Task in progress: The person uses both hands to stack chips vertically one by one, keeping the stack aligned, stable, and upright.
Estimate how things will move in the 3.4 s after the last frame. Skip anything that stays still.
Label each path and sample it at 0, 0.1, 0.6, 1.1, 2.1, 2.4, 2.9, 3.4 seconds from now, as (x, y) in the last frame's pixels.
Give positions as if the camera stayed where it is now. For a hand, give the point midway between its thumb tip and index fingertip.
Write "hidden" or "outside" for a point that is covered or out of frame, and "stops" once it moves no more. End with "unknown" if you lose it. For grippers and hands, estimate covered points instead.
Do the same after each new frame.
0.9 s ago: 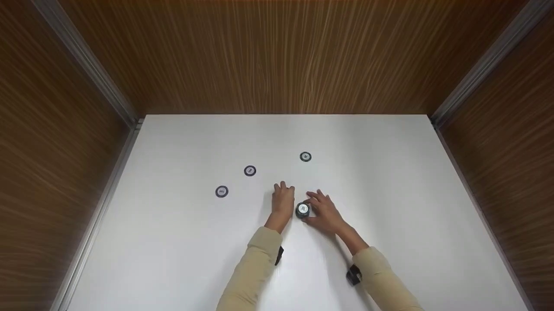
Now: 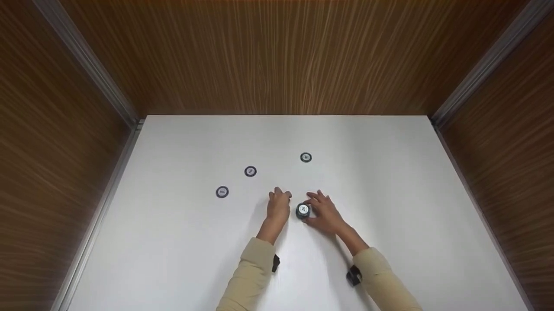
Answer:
left hand: (294, 197) (296, 197) (305, 199) (311, 204) (312, 206) (305, 209) (304, 211) (299, 208)

